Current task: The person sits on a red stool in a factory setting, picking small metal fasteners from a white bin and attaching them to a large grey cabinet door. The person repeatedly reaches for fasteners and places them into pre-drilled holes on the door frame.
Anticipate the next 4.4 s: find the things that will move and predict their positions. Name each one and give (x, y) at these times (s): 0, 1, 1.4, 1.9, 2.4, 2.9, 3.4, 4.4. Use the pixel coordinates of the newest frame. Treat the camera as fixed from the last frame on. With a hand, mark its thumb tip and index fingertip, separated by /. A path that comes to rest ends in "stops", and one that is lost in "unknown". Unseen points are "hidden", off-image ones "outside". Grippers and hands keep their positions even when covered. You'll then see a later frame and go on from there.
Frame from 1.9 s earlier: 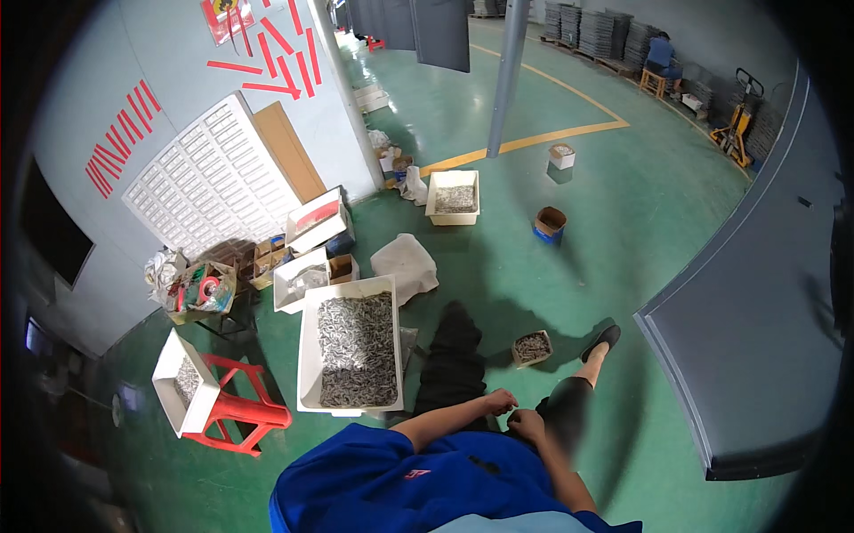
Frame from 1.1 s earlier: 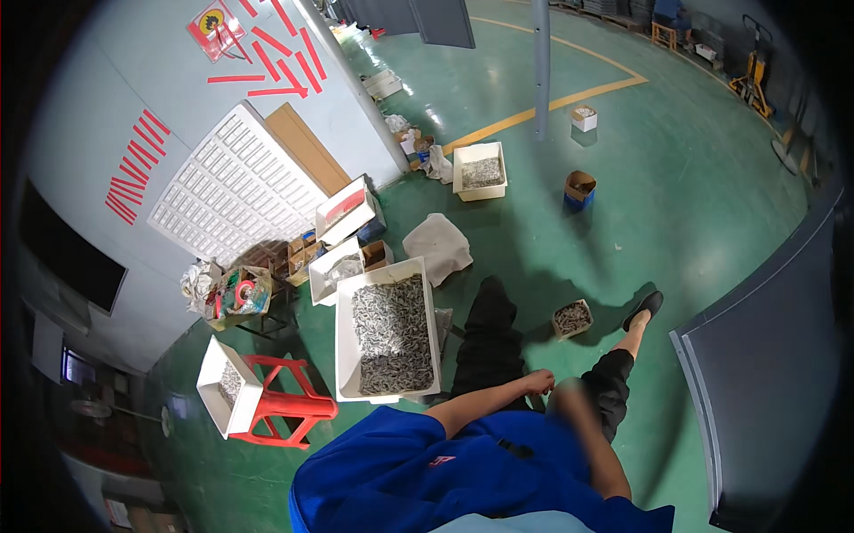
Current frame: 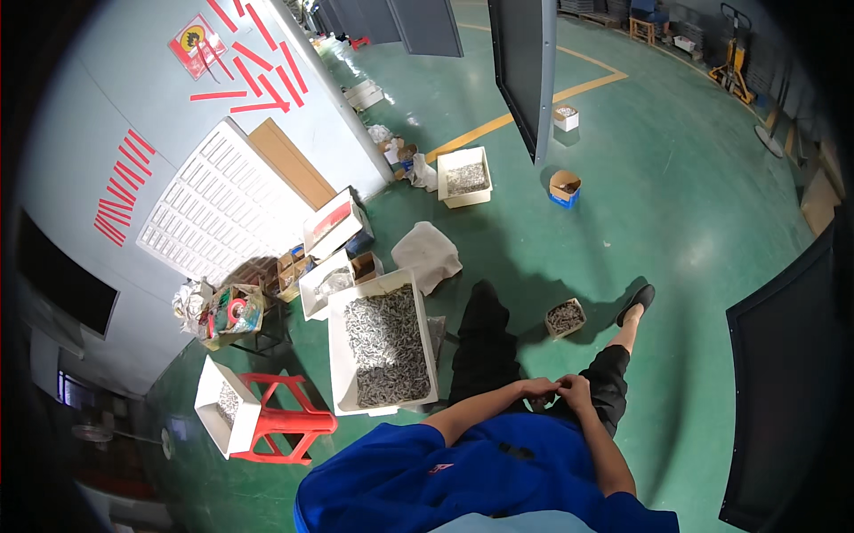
left hand: (562, 382)/(551, 400) (558, 371)/(556, 380) (564, 371)/(552, 384) (567, 372)/(553, 384) (564, 370)/(556, 390) (563, 368)/(555, 383) stops

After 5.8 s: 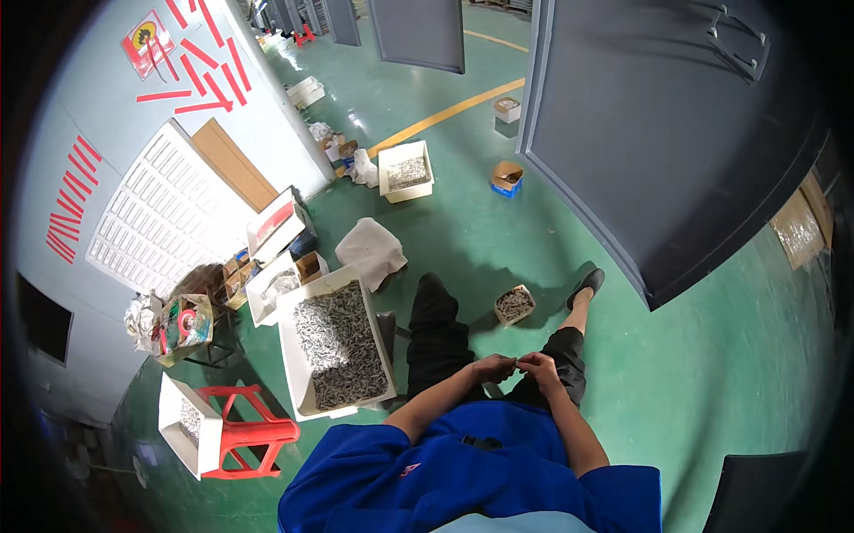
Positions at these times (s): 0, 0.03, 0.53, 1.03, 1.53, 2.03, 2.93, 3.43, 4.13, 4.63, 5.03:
left hand: (517, 362)/(515, 372) (517, 362)/(514, 372) (512, 359)/(509, 368) (511, 358)/(512, 364) (506, 367)/(507, 375) (509, 376)/(507, 387) (505, 370)/(508, 378) (509, 378)/(508, 388) (507, 371)/(507, 377) stops
right hand: (519, 365)/(521, 362) (519, 365)/(520, 363) (516, 361)/(516, 359) (516, 360)/(517, 360) (513, 362)/(515, 364) (508, 370)/(510, 370) (507, 362)/(509, 371) stops

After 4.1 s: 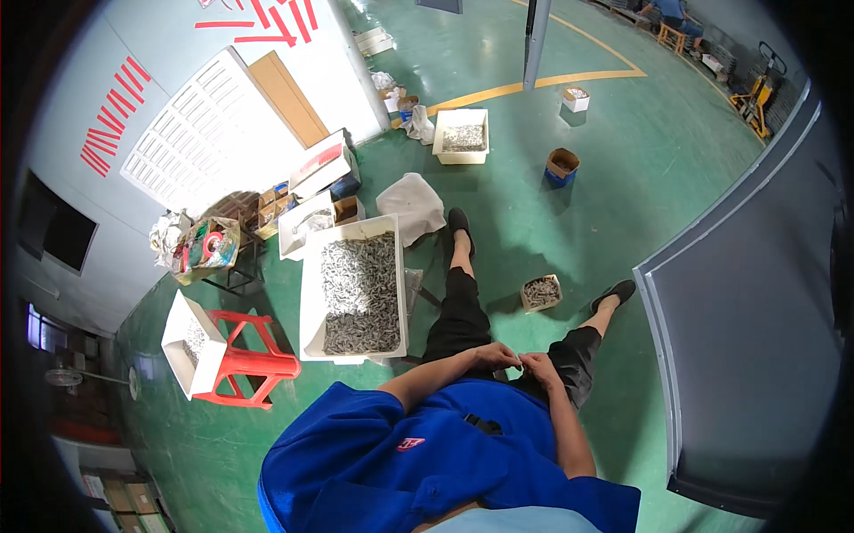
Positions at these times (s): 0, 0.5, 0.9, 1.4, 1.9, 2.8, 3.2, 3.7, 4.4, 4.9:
left hand: (519, 363)/(517, 369) (519, 365)/(518, 369) (518, 362)/(518, 367) (516, 361)/(516, 364) (517, 352)/(517, 357) (518, 349)/(511, 354) stops
right hand: (520, 355)/(521, 367) (519, 351)/(521, 365) (519, 349)/(522, 363) (514, 350)/(518, 363) (518, 344)/(522, 355) (520, 340)/(521, 345) stops

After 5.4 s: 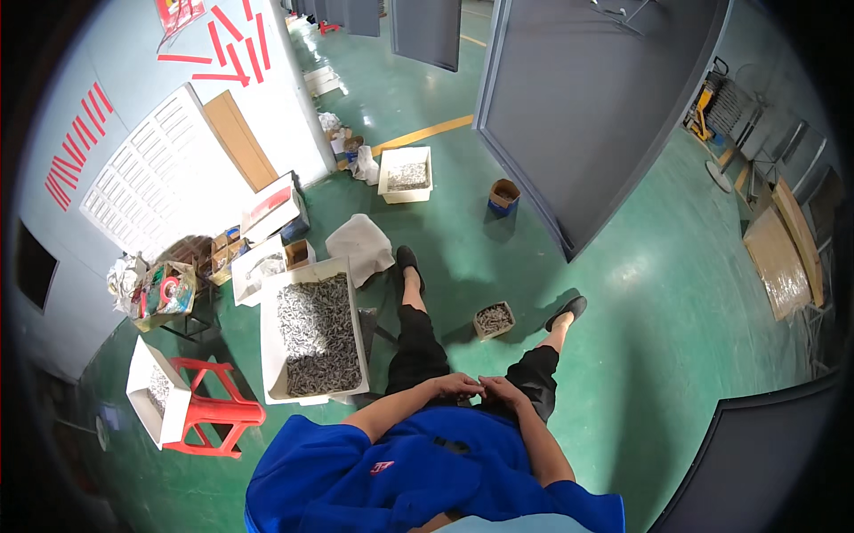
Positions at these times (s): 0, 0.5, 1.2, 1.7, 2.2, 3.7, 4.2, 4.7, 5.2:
grey metal cabinet door: (594, 100) (594, 100) (594, 100) (619, 208) (637, 218) (660, 141) (681, 150) (729, 203) (750, 234)
left hand: (482, 390)/(483, 397) (479, 396)/(479, 402) (482, 393)/(478, 403) (482, 390)/(480, 401) (479, 394)/(473, 404) stops
right hand: (480, 379)/(481, 393) (475, 386)/(477, 396) (484, 364)/(494, 361) (539, 277)/(543, 253) (569, 289)/(570, 277) (557, 278)/(559, 271) (571, 301)/(573, 294) (635, 338)/(645, 340) (658, 356)/(665, 356)

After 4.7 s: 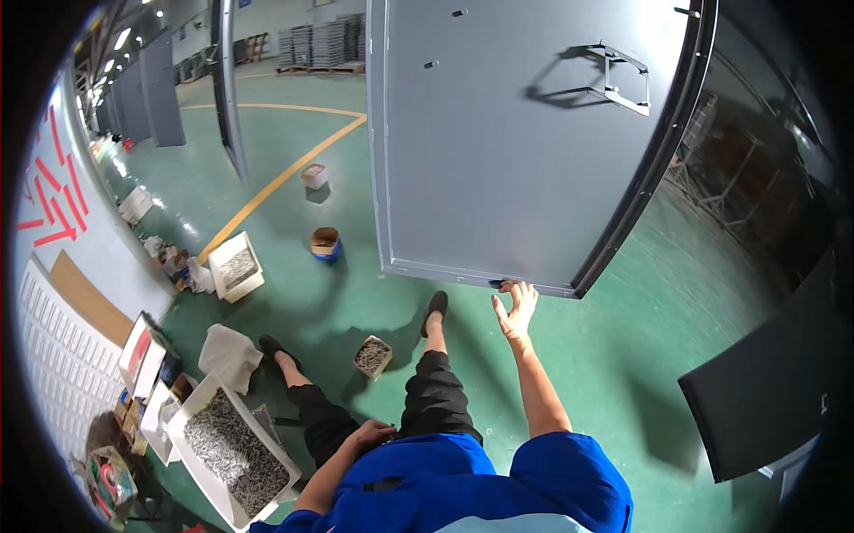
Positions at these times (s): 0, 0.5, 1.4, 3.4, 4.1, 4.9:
grey metal cabinet door: (520, 133) (554, 146) (515, 157) (620, 356) stops
right hand: (495, 297)/(505, 293) (524, 298)/(531, 294) (728, 30)/(729, 22) unknown

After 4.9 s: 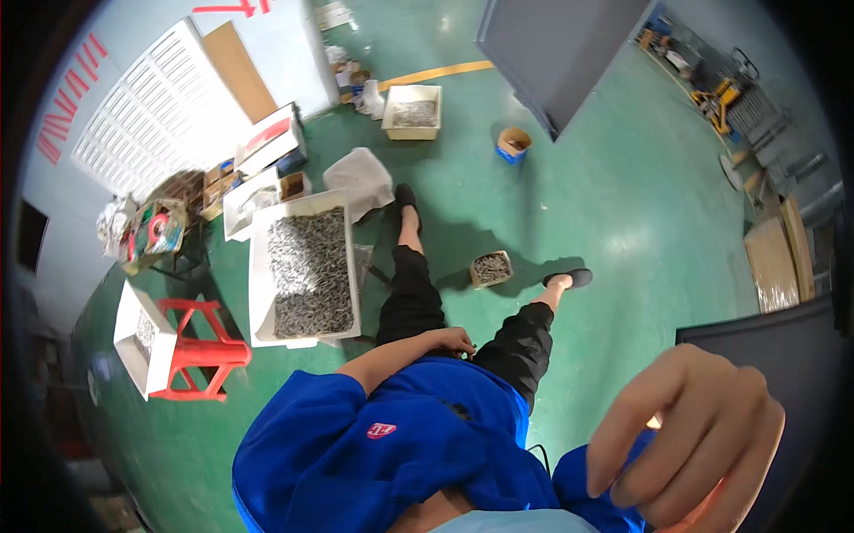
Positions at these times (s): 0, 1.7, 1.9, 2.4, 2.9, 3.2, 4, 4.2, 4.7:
left hand: (474, 352)/(469, 358) (472, 350)/(468, 352) (473, 349)/(470, 352) (483, 331)/(481, 346) (478, 334)/(476, 342) (478, 328)/(475, 345) (471, 326)/(472, 336) (467, 342)/(470, 342) (476, 345)/(485, 333)
right hand: outside (475, 336)/(477, 335) (474, 340)/(477, 339) (489, 334)/(490, 332) (484, 336)/(484, 336) (484, 337)/(484, 337) (468, 340)/(471, 333) (461, 346)/(463, 337) (464, 340)/(464, 333)

